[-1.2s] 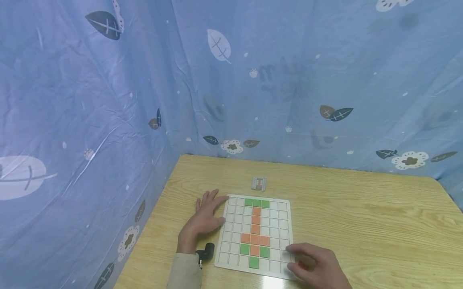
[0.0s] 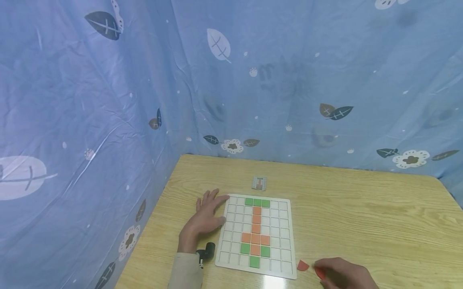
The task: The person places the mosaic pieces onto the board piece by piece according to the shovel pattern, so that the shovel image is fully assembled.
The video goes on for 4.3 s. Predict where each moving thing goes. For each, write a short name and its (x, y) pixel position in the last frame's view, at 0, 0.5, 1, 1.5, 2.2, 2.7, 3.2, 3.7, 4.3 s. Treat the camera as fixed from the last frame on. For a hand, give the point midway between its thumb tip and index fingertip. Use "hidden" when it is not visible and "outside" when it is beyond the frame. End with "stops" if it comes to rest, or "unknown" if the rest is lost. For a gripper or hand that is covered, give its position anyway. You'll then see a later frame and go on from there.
red quarter-circle mosaic piece: (320, 273) (321, 268) (320, 269) (310, 267) hidden hidden hidden hidden (264, 263)
right hand: (319, 277) (322, 271) (318, 273) (310, 270) (271, 270) (264, 270) (261, 269) (256, 275) (265, 265)

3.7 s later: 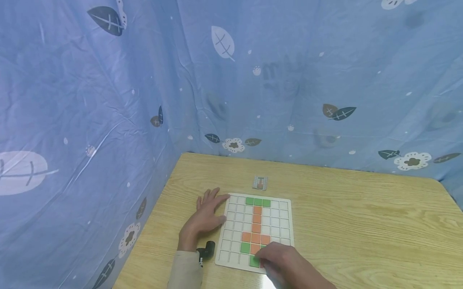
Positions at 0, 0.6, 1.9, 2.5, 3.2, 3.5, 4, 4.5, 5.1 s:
right hand: (256, 274) (265, 265) (310, 265) (309, 269) (305, 271) (302, 268) (300, 267) (298, 267) (307, 267)

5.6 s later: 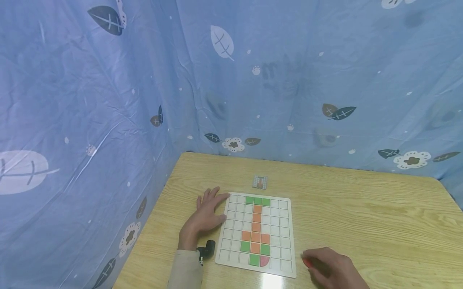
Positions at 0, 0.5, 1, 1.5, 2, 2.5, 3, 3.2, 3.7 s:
red quarter-circle mosaic piece: (307, 263) (296, 260) (267, 256) (252, 257) (247, 259) (245, 258) hidden hidden hidden
right hand: (307, 266) (297, 264) (269, 261) (252, 261) (246, 264) (244, 264) (243, 261) stops

